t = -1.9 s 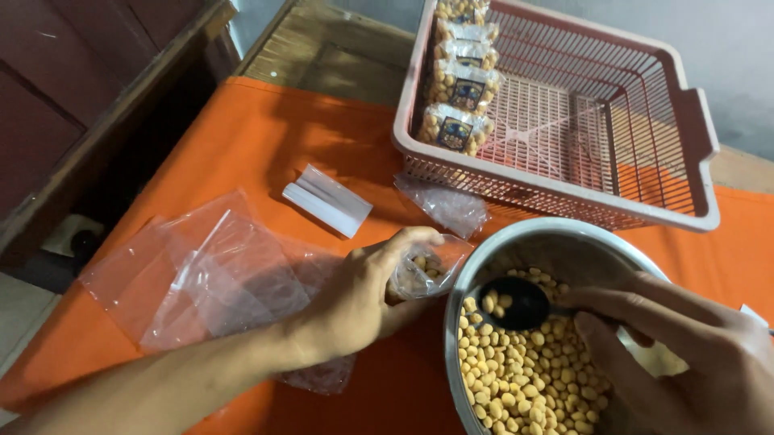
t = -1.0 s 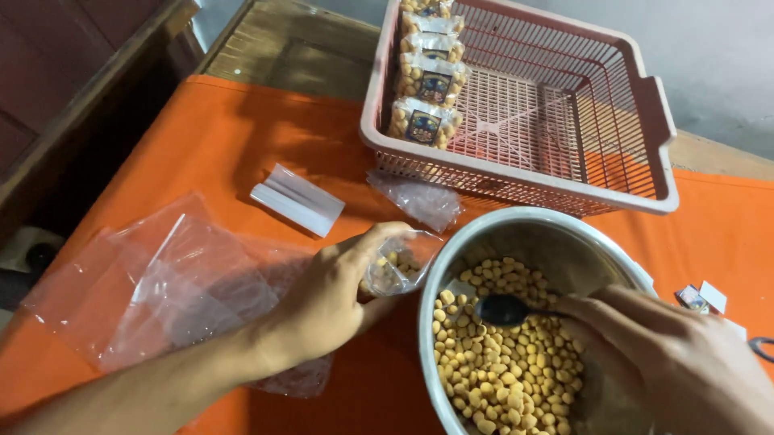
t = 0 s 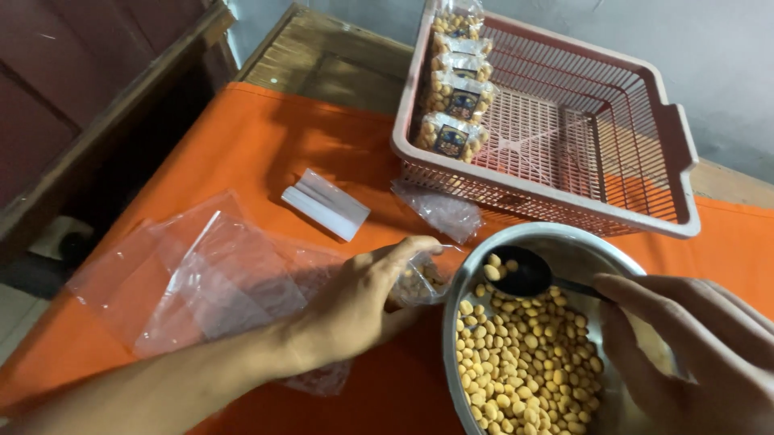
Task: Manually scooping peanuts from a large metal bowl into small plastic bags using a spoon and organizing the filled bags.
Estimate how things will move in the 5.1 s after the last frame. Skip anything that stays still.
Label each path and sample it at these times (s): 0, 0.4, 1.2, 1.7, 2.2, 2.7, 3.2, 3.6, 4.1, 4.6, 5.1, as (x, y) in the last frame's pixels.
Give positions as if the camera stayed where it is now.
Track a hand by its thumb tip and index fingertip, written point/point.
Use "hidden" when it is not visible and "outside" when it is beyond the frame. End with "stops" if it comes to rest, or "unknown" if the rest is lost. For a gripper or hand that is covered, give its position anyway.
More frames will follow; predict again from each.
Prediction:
black plastic spoon: (547, 278) (529, 263) (529, 283) (536, 323) (520, 292) (550, 282) (489, 291) (531, 319) (498, 334) (534, 304) (478, 281)
left hand: (408, 298)/(435, 246) (429, 305)/(437, 243) (429, 309)/(440, 252) (408, 298)/(438, 252) (425, 309)/(438, 249) (400, 297)/(438, 252) (420, 316)/(440, 250) (392, 291)/(431, 249) (406, 295)/(428, 239) stops
right hand: (599, 304)/(593, 280) (578, 300)/(584, 279) (583, 307)/(579, 288) (582, 334)/(577, 318) (569, 319)/(564, 295) (600, 313)/(603, 288) (568, 345)/(550, 312) (593, 347)/(583, 315) (560, 364)/(548, 330) (619, 339)/(594, 308) (569, 353)/(550, 309)

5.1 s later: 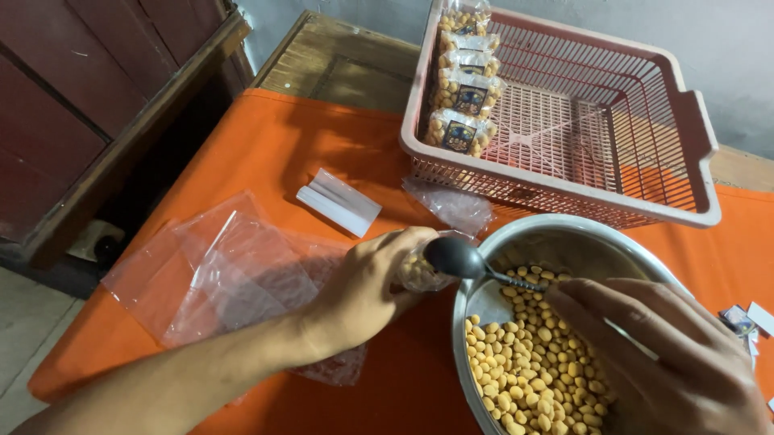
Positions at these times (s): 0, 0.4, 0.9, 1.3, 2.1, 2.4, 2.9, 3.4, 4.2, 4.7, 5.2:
black plastic spoon: (484, 269) (498, 264) (550, 284) (481, 267) (528, 295) (507, 335) (536, 330) (505, 352) (488, 266) (531, 329) (531, 334)
small clear plastic bag of peanuts: (421, 267) (430, 268) (433, 266) (420, 251) (426, 256) (428, 259) (428, 260) (427, 262) (426, 270) stops
left hand: (418, 287)/(439, 236) (426, 293)/(438, 235) (408, 276)/(435, 235) (412, 267)/(425, 221) (400, 276)/(425, 225) (404, 277)/(427, 229) (405, 277)/(430, 231) (408, 280)/(430, 231) (418, 290)/(429, 237) (414, 292)/(435, 239) (419, 294)/(437, 240)
right hand: (574, 338)/(554, 295) (587, 338)/(570, 299) (642, 342)/(628, 300) (572, 404)/(556, 287) (596, 326)/(584, 302) (573, 366)/(564, 333) (603, 366)/(596, 334) (575, 378)/(561, 344) (573, 314)/(562, 284) (597, 356)/(592, 328) (603, 361)/(598, 333)

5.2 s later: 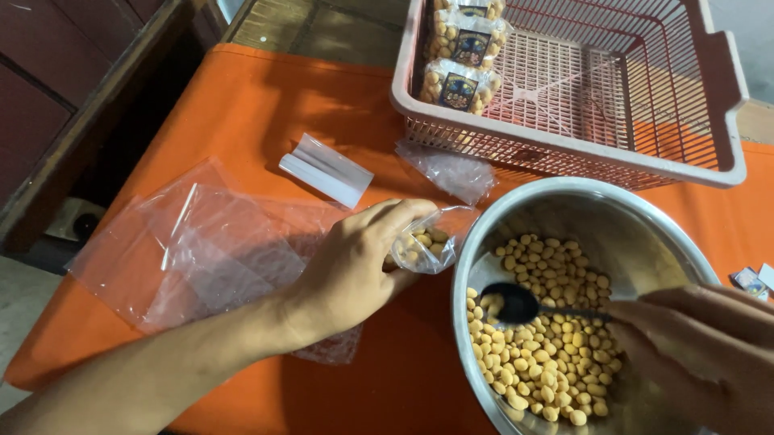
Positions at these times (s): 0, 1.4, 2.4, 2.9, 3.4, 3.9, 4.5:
black plastic spoon: (537, 308) (490, 244) (566, 275) (508, 317) (548, 280) (526, 243) (528, 312)
left hand: (416, 269)/(434, 210) (401, 273)/(438, 212) (401, 258)/(432, 207) (410, 265)/(435, 211) (431, 267)/(436, 209) (407, 269)/(438, 211) (409, 270)/(437, 212)
right hand: (614, 335)/(609, 306) (584, 294)/(584, 266) (672, 383)/(655, 304) (572, 342)/(578, 316) (661, 329)/(644, 292) (637, 307)/(627, 280) (602, 342)/(608, 314)

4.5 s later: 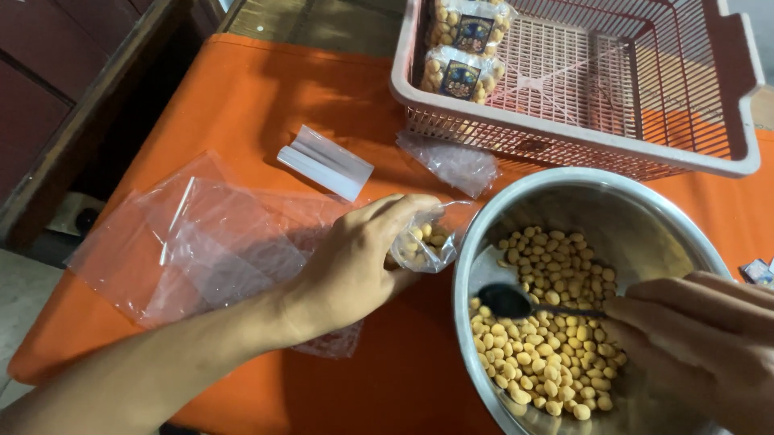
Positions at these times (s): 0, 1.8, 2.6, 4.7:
black plastic spoon: (531, 307) (547, 288) hidden (558, 305)
left hand: (410, 264)/(438, 205) (423, 273)/(445, 213) (429, 268)/(443, 211) (422, 273)/(444, 215)
right hand: (607, 337)/(613, 308) (666, 345)/(666, 300) unknown

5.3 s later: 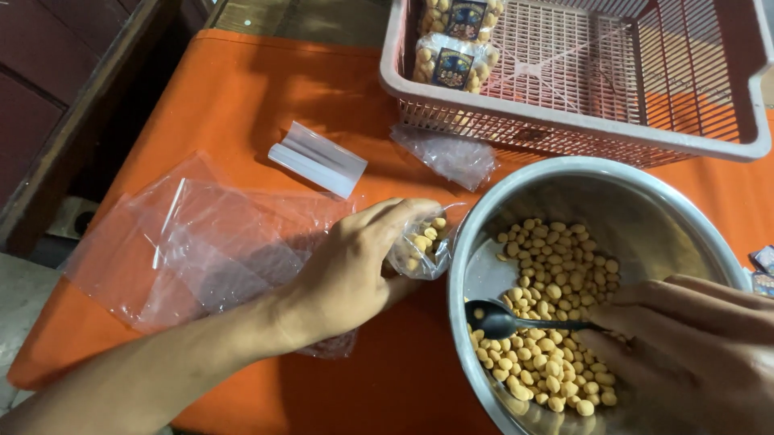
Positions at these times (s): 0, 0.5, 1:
black plastic spoon: (515, 323) (541, 341) (536, 255)
right hand: (580, 349)/(600, 322) (636, 357)/(629, 331) (640, 306)/(636, 267)

